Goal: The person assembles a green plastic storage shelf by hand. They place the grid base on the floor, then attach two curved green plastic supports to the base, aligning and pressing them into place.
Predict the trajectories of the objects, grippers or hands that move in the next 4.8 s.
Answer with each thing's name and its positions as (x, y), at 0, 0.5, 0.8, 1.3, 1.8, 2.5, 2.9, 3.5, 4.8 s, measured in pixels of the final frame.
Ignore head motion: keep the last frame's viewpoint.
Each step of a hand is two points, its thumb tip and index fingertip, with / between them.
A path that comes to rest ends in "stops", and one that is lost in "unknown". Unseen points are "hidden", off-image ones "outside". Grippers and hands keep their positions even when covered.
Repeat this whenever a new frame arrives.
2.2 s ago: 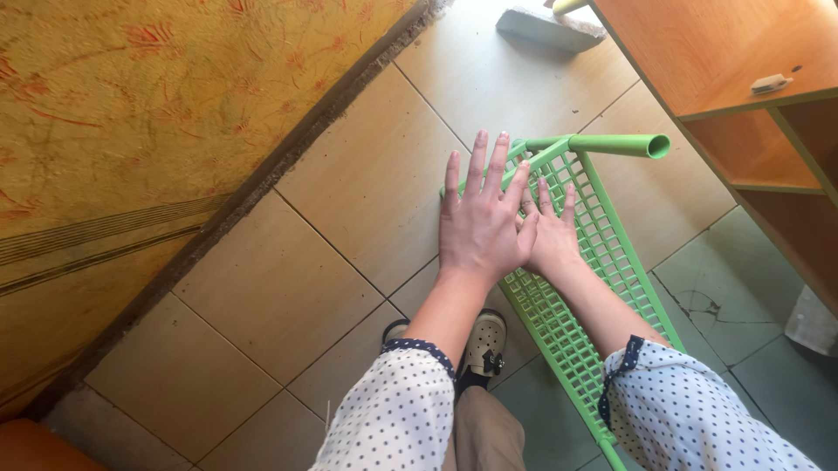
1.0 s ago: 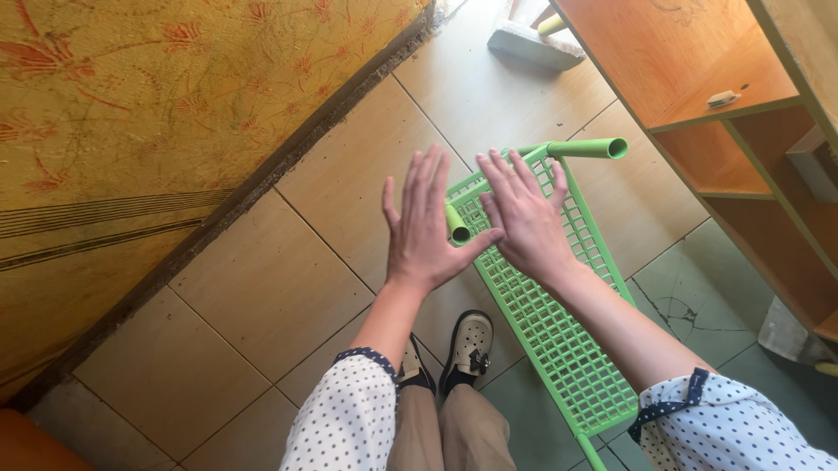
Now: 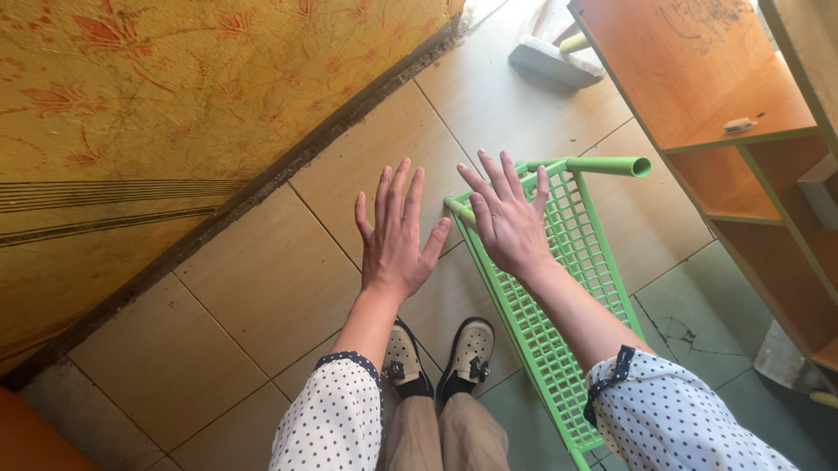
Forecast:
left hand: (447, 222)/(417, 167) (444, 233)/(427, 172) (466, 247)/(463, 180) (485, 231)/(483, 215) (475, 232)/(475, 214) (435, 234)/(439, 221) (438, 232)/(437, 222) (459, 253)/(456, 182) unknown
right hand: (476, 196)/(463, 163) (475, 200)/(465, 164) (487, 214)/(501, 172) (497, 222)/(487, 190) (490, 226)/(479, 194) (452, 229)/(438, 205) (453, 224)/(439, 198) (473, 213)/(468, 181) unknown

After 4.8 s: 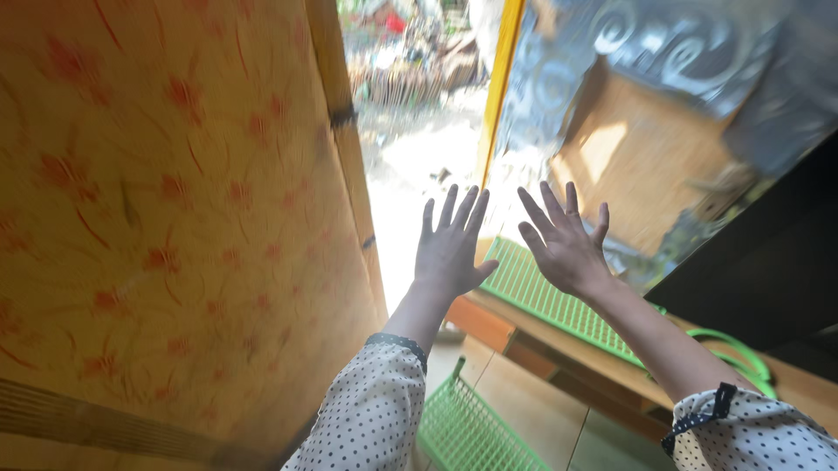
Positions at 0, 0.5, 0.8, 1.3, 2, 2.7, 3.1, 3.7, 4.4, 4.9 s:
left hand: (493, 266)/(483, 190) (640, 334)/(665, 206) (711, 374)/(799, 246) outside outside outside outside outside outside outside
right hand: (523, 228)/(522, 192) (705, 322)/(735, 248) outside outside outside outside outside outside outside outside

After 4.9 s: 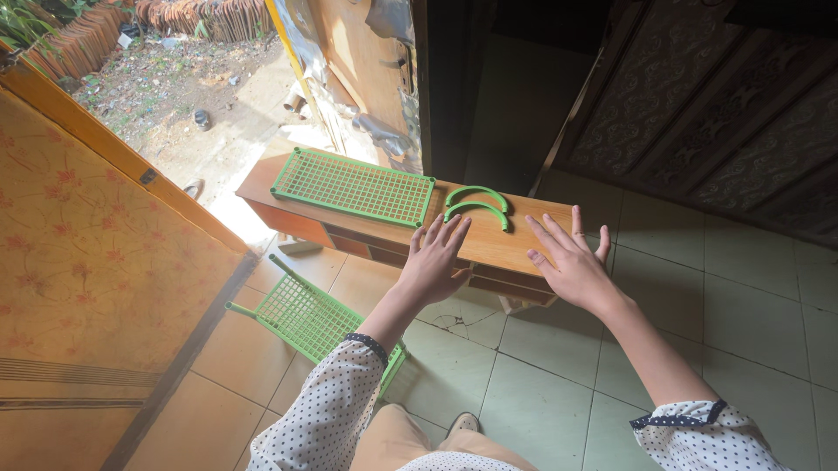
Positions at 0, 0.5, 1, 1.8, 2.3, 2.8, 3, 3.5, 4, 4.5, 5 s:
left hand: (468, 275)/(466, 218) (461, 267)/(461, 210) (453, 249)/(454, 189) (401, 218)/(389, 158) (387, 196)/(370, 147) (371, 220)/(346, 180) (367, 227)/(341, 189) (361, 228)/(336, 189) (353, 224)/(332, 185) (344, 228)/(323, 191) (342, 220)/(321, 185)
right hand: (530, 254)/(529, 219) (515, 247)/(513, 215) (479, 236)/(482, 196) (414, 203)/(415, 156) (416, 164)/(409, 122) (410, 174)/(396, 140) (400, 184)/(384, 151) (394, 191)/(379, 160) (388, 194)/(376, 164) (380, 202)/(370, 171) (375, 194)/(365, 167)

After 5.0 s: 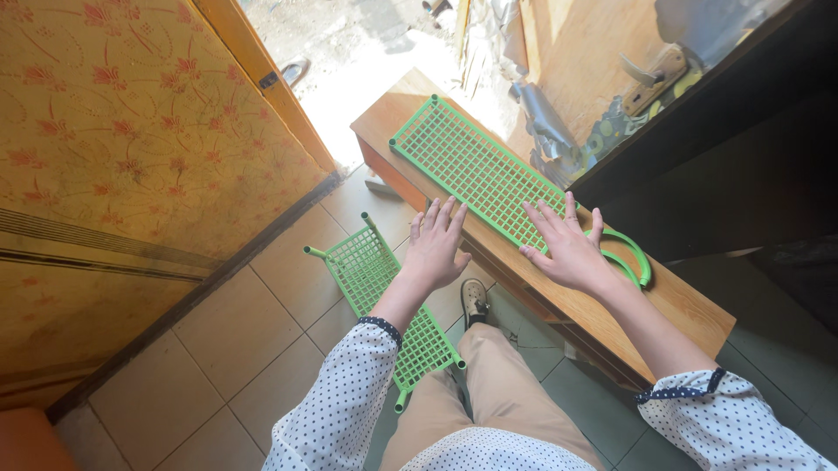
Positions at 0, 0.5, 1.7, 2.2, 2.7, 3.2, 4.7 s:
green plastic grid panel: (479, 174) (479, 174) (464, 196) (471, 208) (479, 200) (480, 216) (596, 337)
left hand: (466, 258)/(462, 202) (468, 226)/(464, 179) (453, 239)/(452, 200) (450, 236)/(448, 195) (439, 239)/(439, 193) (446, 247)/(444, 191) (515, 359)/(555, 306)
right hand: (524, 249)/(528, 203) (514, 221)/(509, 185) (471, 236)/(475, 208) (473, 246)/(482, 219) (478, 247)/(485, 213) (501, 271)/(503, 227) (592, 395)/(590, 324)

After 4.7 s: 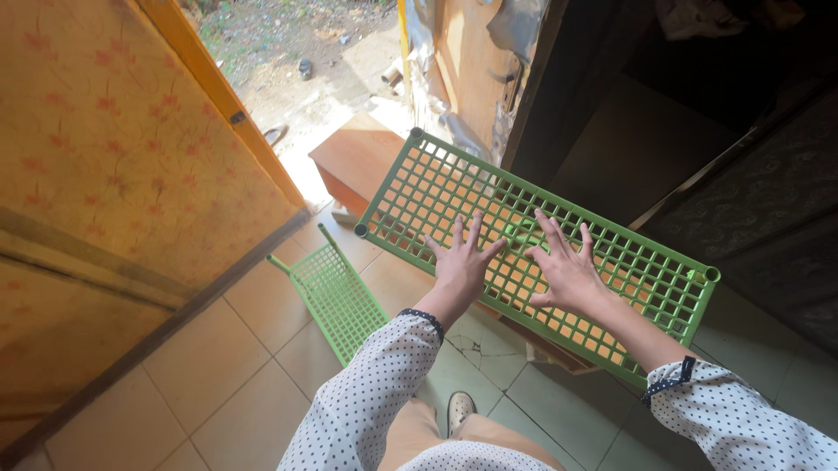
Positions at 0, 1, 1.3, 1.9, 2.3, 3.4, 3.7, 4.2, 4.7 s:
green plastic grid panel: (530, 255) (430, 291) (395, 295) (343, 301) (346, 304) (337, 272) (339, 261) (346, 249) (349, 269)
left hand: (477, 282)/(503, 240) (387, 330)/(403, 286) (354, 335)/(372, 289) (289, 324)/(307, 286) (291, 319)/(311, 286) (287, 292)/(304, 264) (288, 279)/(309, 247) (299, 250)/(324, 226) (303, 265)/(327, 242)
right hand: (533, 303)/(528, 251) (453, 343)/(434, 292) (421, 343)/(400, 296) (356, 342)/(346, 296) (348, 342)/(345, 298) (349, 306)/(343, 269) (348, 298)/(345, 261) (344, 283)/(352, 251) (338, 299)/(352, 269)

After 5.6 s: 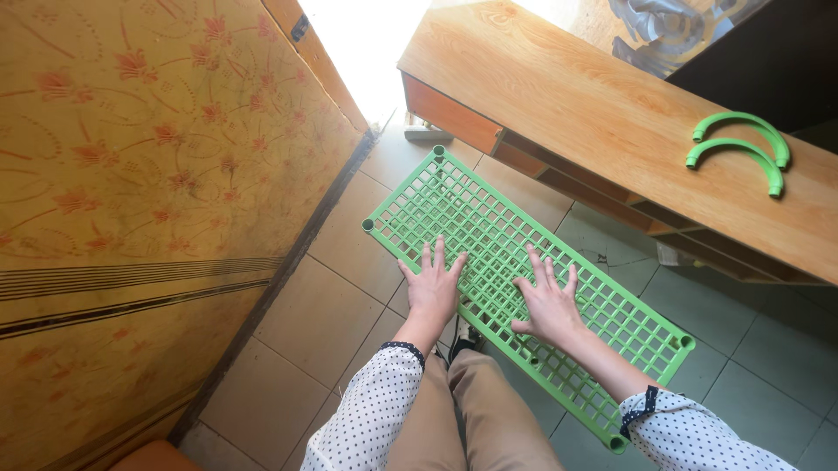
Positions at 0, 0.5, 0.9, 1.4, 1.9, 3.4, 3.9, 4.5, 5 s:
green plastic grid panel: (524, 290) (499, 261) (493, 260) (483, 253) stops
left hand: (451, 288)/(464, 251) (436, 265)/(450, 233) (434, 265)/(446, 232) (435, 261)/(445, 231) (435, 258)/(442, 238) (446, 257)/(449, 241) (447, 262)/(451, 234) (439, 187)/(426, 150) (438, 188)/(430, 151)
right hand: (515, 329)/(519, 284) (494, 294)/(496, 253) (488, 292)/(492, 254) (484, 293)/(489, 256) (478, 286)/(487, 254) (456, 182)/(451, 156) (455, 180)/(449, 155) (448, 163)/(448, 145) (445, 159)/(442, 150)

